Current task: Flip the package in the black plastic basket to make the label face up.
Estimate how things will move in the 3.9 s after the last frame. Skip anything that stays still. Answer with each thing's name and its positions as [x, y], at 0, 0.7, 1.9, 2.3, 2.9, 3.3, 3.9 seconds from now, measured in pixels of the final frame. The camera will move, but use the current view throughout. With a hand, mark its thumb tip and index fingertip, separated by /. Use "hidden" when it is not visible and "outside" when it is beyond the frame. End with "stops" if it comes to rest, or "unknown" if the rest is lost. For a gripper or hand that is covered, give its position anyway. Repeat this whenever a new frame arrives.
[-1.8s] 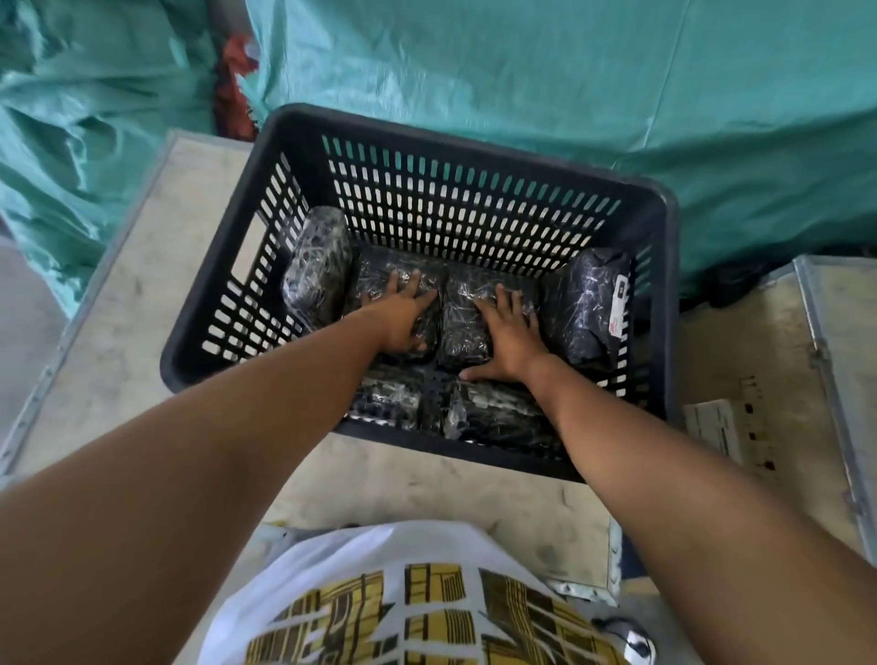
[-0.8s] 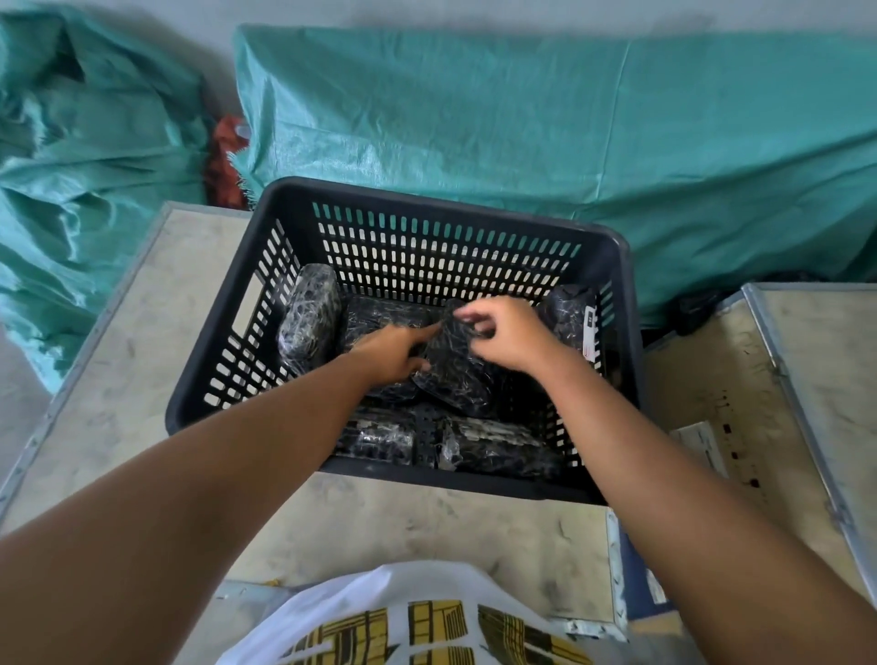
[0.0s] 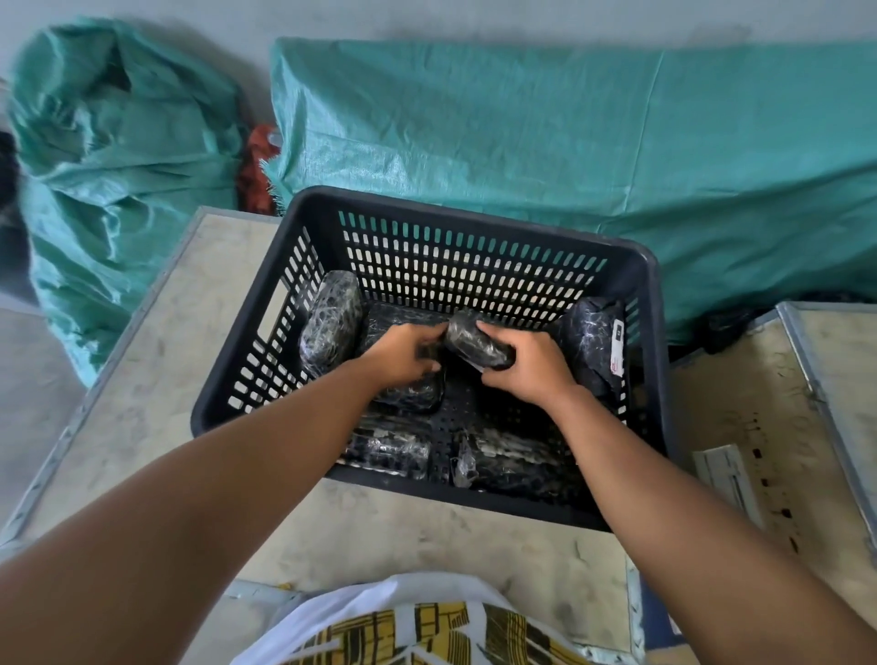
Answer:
black wrapped package with white label: [478, 341] [501, 346] [500, 364] [513, 409] stops
black package with red-printed label: [595, 344] [595, 344] [595, 344] [594, 333] [578, 365] [589, 347] [566, 312]
left hand: [434, 366]/[448, 321] [470, 349]/[465, 274] [457, 405]/[461, 356] [453, 402]/[460, 355] [487, 404]/[495, 357] [550, 430]/[531, 299] [492, 292]/[516, 251]
right hand: [482, 380]/[482, 324] [526, 321]/[526, 291] [498, 398]/[502, 351] [546, 372]/[576, 317] [550, 385]/[566, 332] [585, 328]/[618, 290] [577, 345]/[601, 264]

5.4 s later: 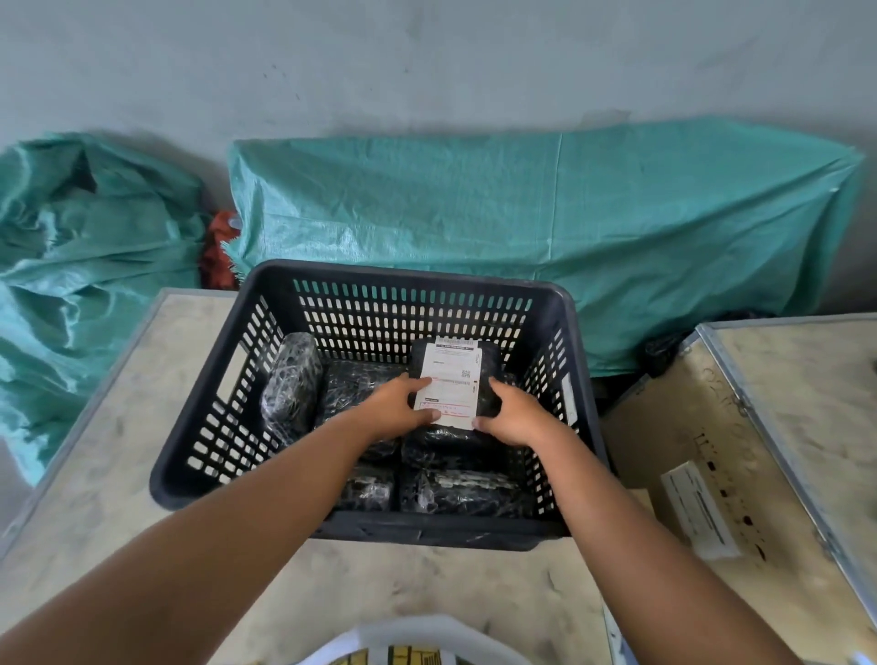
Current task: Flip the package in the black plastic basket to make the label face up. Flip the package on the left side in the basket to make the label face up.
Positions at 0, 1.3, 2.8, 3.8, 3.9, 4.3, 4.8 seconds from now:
black package with red-printed label: [454, 385] [439, 455] stops
black wrapped package with white label: [469, 492] [465, 453] [457, 370] [457, 368] [455, 368] [481, 368] [481, 368]
left hand: [437, 415]/[428, 375] [448, 449]/[465, 410] [445, 383]/[440, 337] [430, 379]/[428, 337] [399, 370]/[405, 327] [240, 403]/[240, 349] [219, 401]/[238, 349]
right hand: [470, 425]/[491, 376] [506, 429]/[497, 411] [472, 380]/[491, 338] [472, 368]/[484, 336] [458, 357]/[467, 327] [341, 391]/[345, 353] [337, 456]/[329, 390]

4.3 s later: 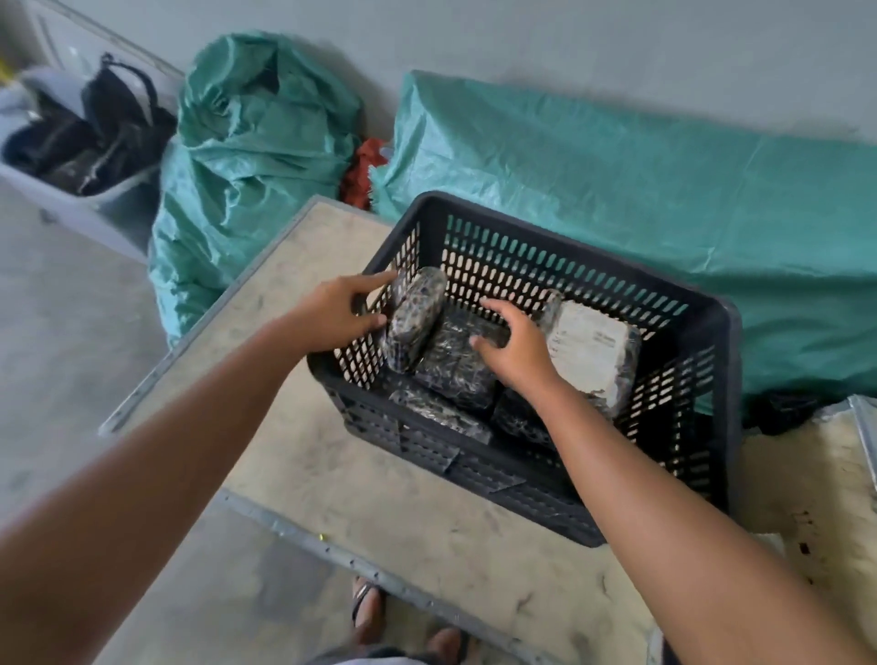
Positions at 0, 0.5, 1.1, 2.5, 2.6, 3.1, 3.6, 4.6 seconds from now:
flat black package with creased label: [462, 357] [460, 355] [455, 339] [558, 318] [548, 312] [485, 310] [476, 327] [469, 345]
left hand: [384, 317]/[396, 270] [365, 311]/[394, 270] [356, 309]/[386, 268] [481, 308]/[524, 277] [480, 293]/[522, 266] [461, 310]/[480, 279] [448, 366]/[464, 298] [444, 356]/[454, 324]
right hand: [470, 337]/[481, 303] [435, 396]/[442, 335] [458, 380]/[438, 324] [638, 249]/[608, 219] [631, 235]/[601, 211] [489, 331]/[522, 286] [479, 357]/[505, 309] [481, 372]/[489, 344]

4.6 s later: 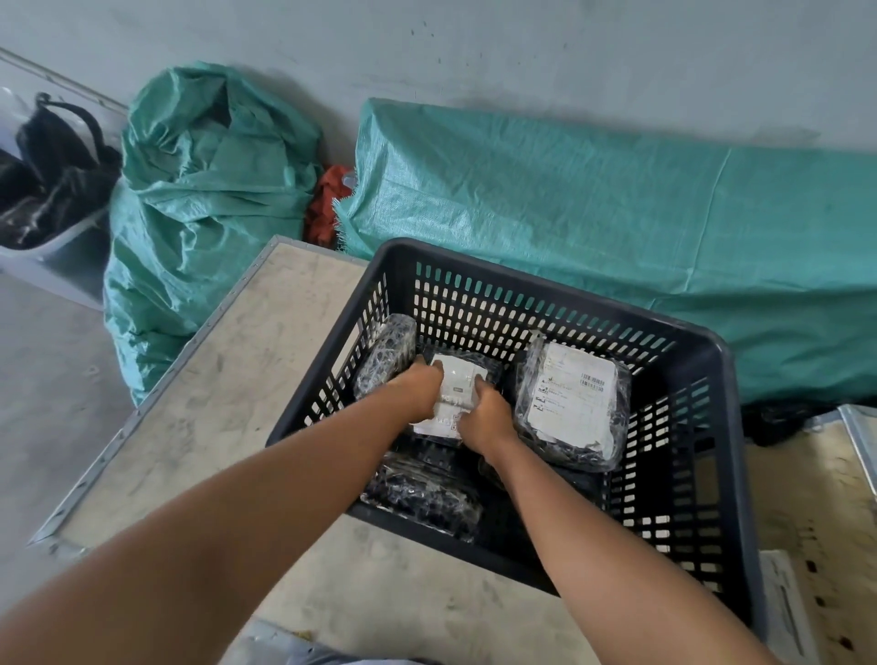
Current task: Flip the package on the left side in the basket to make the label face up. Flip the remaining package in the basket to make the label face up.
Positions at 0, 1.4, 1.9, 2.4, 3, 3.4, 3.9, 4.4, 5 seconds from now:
flat black package with creased label: [454, 395] [437, 427] stops
plastic-wrapped package with barcode label: [385, 354] [381, 382] [428, 409] [507, 388] [468, 342] [457, 379] [461, 380] [451, 443] [451, 443]
left hand: [428, 407]/[436, 368] [333, 369]/[352, 309] [354, 362]/[357, 296] [438, 350]/[467, 306] [439, 351]/[442, 296] [433, 401]/[443, 345] [434, 411]/[442, 350] [442, 386]/[445, 365] [383, 493]/[431, 479]
right hand: [469, 421]/[476, 386] [407, 371]/[420, 339] [484, 366]/[473, 324] [591, 289]/[564, 246] [488, 361]/[524, 302] [468, 403]/[489, 355] [470, 417]/[483, 361] [518, 389]/[511, 355] [480, 483]/[477, 463]

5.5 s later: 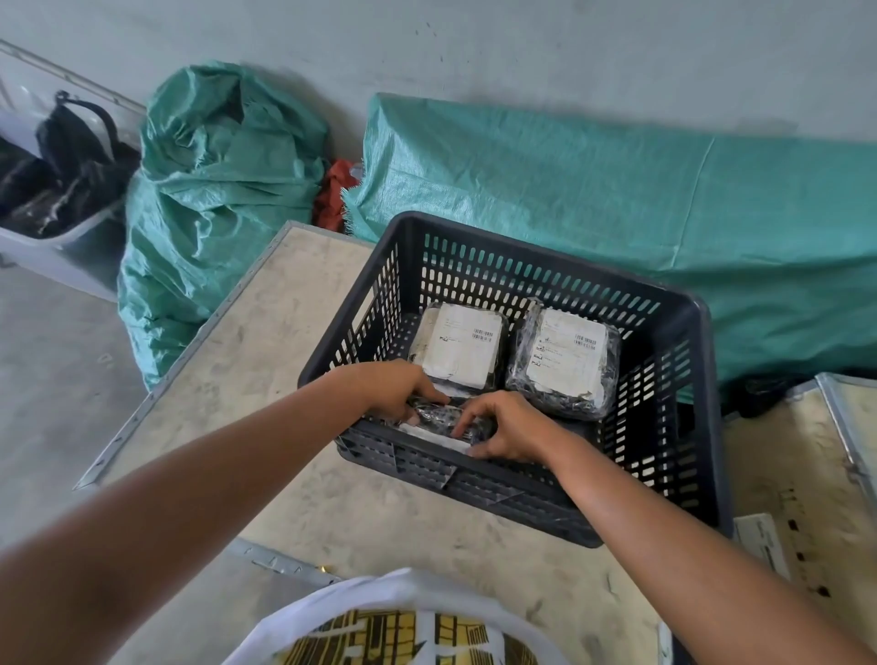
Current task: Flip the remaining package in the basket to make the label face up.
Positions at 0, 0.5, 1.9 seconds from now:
shiny wrapped package with white label: [444, 422] [470, 383] [478, 317]
left hand: [411, 422]/[449, 397] [437, 357]/[455, 308] [447, 320]/[455, 280]
right hand: [463, 459]/[452, 437] [501, 375]/[490, 355] [480, 339]/[510, 294]

